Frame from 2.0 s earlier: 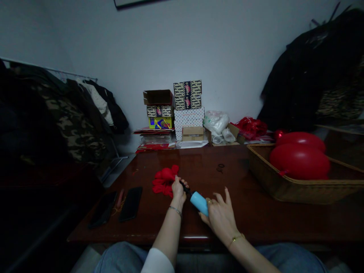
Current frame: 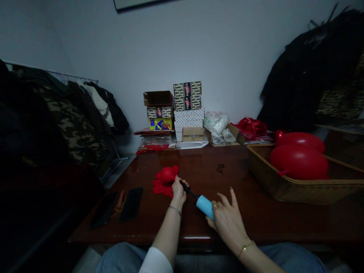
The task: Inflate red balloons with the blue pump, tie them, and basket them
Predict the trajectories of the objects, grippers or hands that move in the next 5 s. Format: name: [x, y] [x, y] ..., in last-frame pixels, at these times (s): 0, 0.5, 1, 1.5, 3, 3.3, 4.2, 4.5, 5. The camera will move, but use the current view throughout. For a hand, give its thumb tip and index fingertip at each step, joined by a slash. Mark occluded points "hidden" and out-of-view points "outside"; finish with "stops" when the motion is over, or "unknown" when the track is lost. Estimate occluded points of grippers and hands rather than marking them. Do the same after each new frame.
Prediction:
blue hand pump: [205, 206] [199, 202] [210, 212] [201, 201] [199, 200] [200, 201] [202, 202] [199, 199] [207, 209]
red balloon: [168, 175] [169, 175] [163, 174] [170, 174] [168, 174] [167, 174] [166, 173] [168, 172] [161, 171]
right hand: [207, 214]/[212, 206] [202, 211]/[207, 201] [214, 220]/[218, 209] [205, 208]/[209, 201] [202, 207]/[206, 197] [203, 208]/[207, 197] [205, 209]/[209, 197] [201, 205]/[205, 194] [211, 216]/[215, 204]

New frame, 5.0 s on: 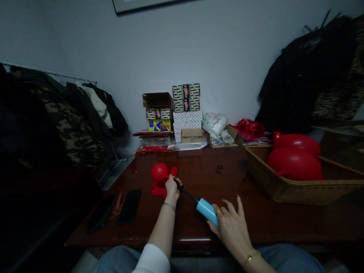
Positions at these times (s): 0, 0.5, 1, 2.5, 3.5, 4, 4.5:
blue hand pump: [206, 210] [204, 205] [197, 202] [202, 209] [195, 202] [205, 211] [199, 204]
red balloon: [160, 173] [168, 174] [166, 175] [161, 172] [165, 174] [159, 173] [166, 173]
left hand: [172, 172]/[174, 178] [179, 174]/[182, 181] [177, 175]/[180, 180] [173, 173]/[175, 177] [178, 175]/[180, 181] [171, 172]/[174, 178] [178, 173]/[180, 180]
right hand: [210, 218]/[214, 205] [206, 213]/[210, 201] [199, 209]/[204, 198] [203, 216]/[208, 204] [197, 208]/[202, 199] [208, 219]/[212, 207] [201, 211]/[206, 202]

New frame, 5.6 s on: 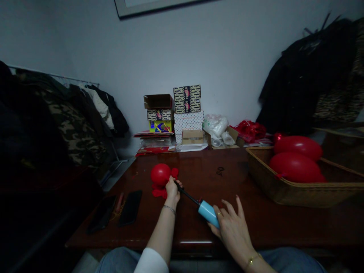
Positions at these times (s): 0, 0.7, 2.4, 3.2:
blue hand pump: [207, 212] [198, 205] [204, 210] [196, 200]
right hand: [210, 220]/[214, 206] [200, 212]/[205, 201] [207, 218]/[211, 207] [197, 207]/[203, 199]

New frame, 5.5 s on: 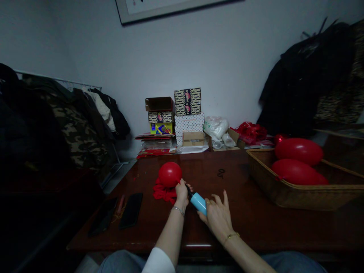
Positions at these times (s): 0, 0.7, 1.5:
blue hand pump: [199, 203] [206, 214] [196, 205]
red balloon: [170, 174] [167, 175] [163, 176]
right hand: [200, 210]/[205, 202] [209, 221]/[212, 208] [198, 211]/[203, 201]

